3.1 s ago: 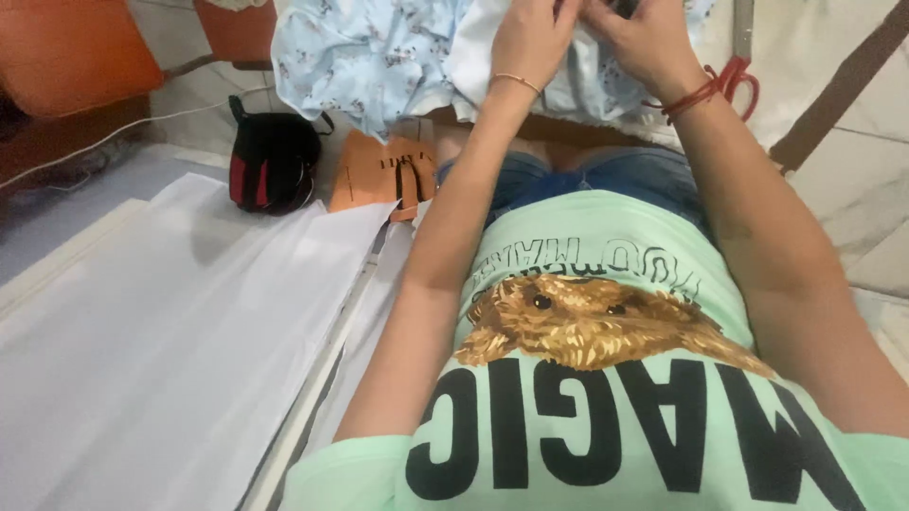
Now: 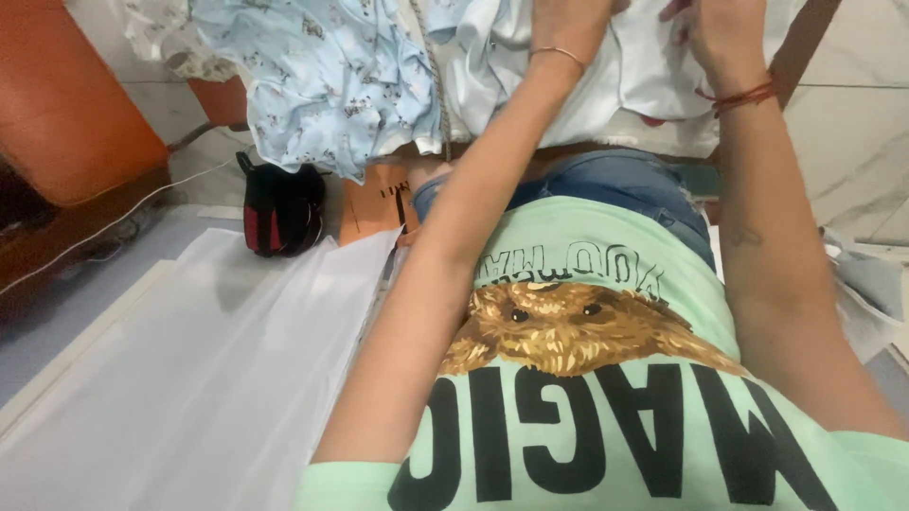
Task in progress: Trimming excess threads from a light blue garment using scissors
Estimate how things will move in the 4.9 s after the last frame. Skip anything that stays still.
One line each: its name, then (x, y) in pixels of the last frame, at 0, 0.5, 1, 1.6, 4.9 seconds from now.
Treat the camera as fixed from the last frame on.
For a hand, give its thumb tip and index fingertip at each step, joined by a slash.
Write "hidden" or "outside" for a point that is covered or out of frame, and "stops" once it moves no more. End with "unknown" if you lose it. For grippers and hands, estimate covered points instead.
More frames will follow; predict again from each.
light blue baby garment: (625, 71) (598, 77) (602, 69) (603, 70) (577, 53)
right hand: outside/(676, 15) (629, 26)/(657, 40) outside/(671, 29) (645, 11)/(650, 38) (673, 32)/(673, 18)

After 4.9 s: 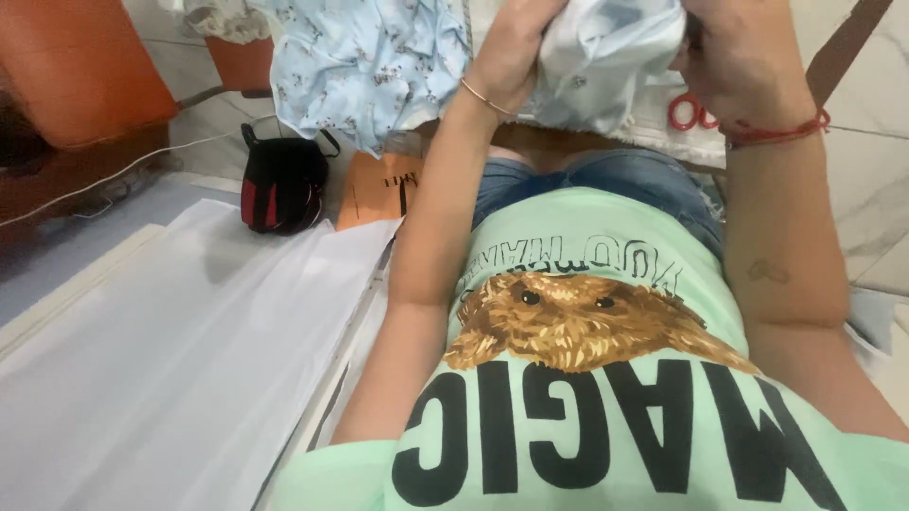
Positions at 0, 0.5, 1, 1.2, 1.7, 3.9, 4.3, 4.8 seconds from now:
light blue baby garment: (608, 57) (606, 56) (620, 52) (631, 50) (613, 53) (585, 50) stops
small dark metal thread snips: hidden hidden (765, 6) (752, 8) (718, 15) hidden hidden hidden
left hand: outside outside/(599, 0) outside outside outside unknown

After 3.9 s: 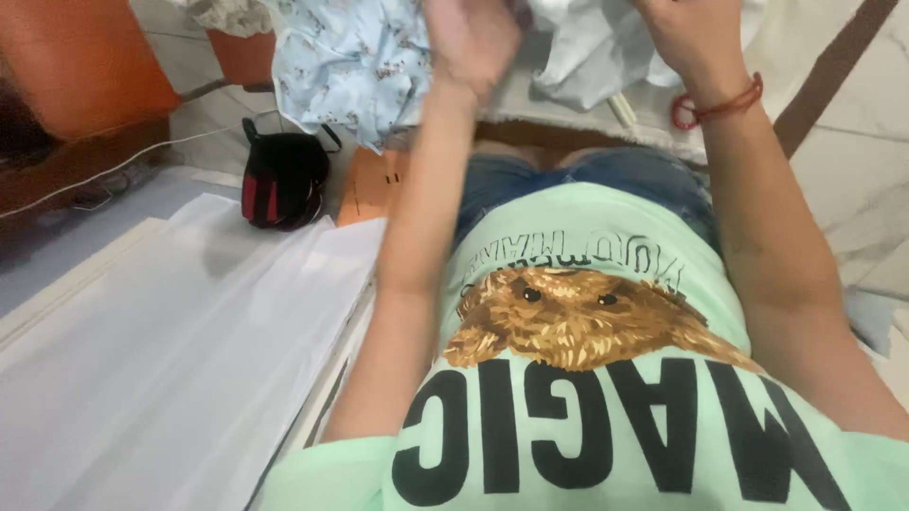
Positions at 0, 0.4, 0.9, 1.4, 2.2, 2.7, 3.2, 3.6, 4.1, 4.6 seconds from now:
light blue baby garment: (596, 50) (600, 57) (598, 53) (575, 52) (573, 55) (586, 49) (598, 40) (594, 45) stops
small dark metal thread snips: hidden hidden hidden (660, 20) (602, 23) (669, 19) (741, 14) (622, 34) (621, 29) (643, 23)
right hand: outside/(670, 7) outside/(654, 22) outside/(683, 51) (625, 8)/(657, 39) (582, 33)/(606, 33) (625, 4)/(621, 32) outside/(699, 6) (614, 56)/(626, 37) (614, 36)/(620, 42) (622, 26)/(634, 36)

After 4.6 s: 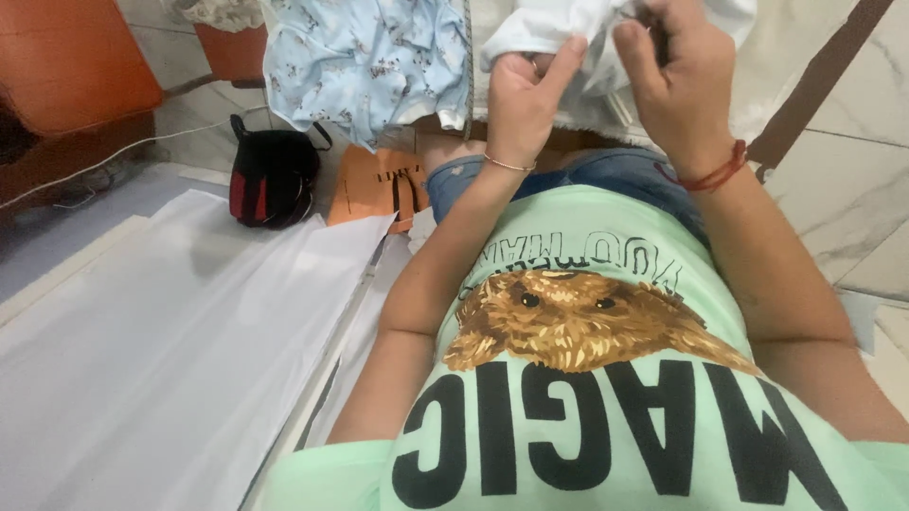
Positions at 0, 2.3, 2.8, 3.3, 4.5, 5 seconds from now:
light blue baby garment: (599, 45) (615, 46) (655, 59) (612, 57) outside outside
light blue baby garment: (366, 65) (366, 65) (366, 65) (366, 65) (377, 68) (433, 135)
small dark metal thread snips: (648, 23) hidden (864, 6) hidden hidden (561, 87)
left hand: (581, 44)/(595, 64) outside (606, 1)/outside outside (394, 45)/(365, 42) (401, 71)/(400, 37)

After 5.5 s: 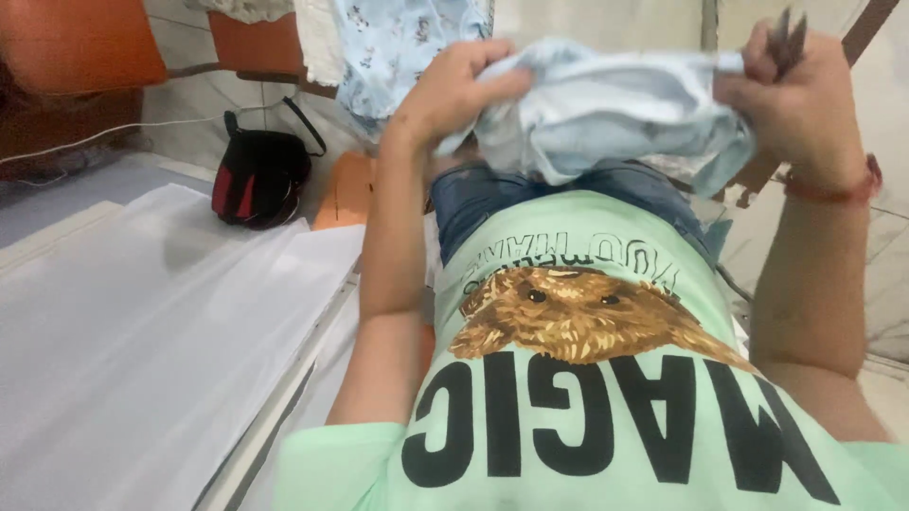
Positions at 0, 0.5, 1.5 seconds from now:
light blue baby garment: (604, 114) (591, 96) (598, 79)
small dark metal thread snips: (785, 45) (608, 59) (608, 83)
left hand: (531, 76)/(513, 89) (536, 82)/(538, 46) (576, 82)/(573, 84)
right hand: (712, 85)/(770, 80) (571, 75)/(600, 71) (576, 91)/(612, 105)

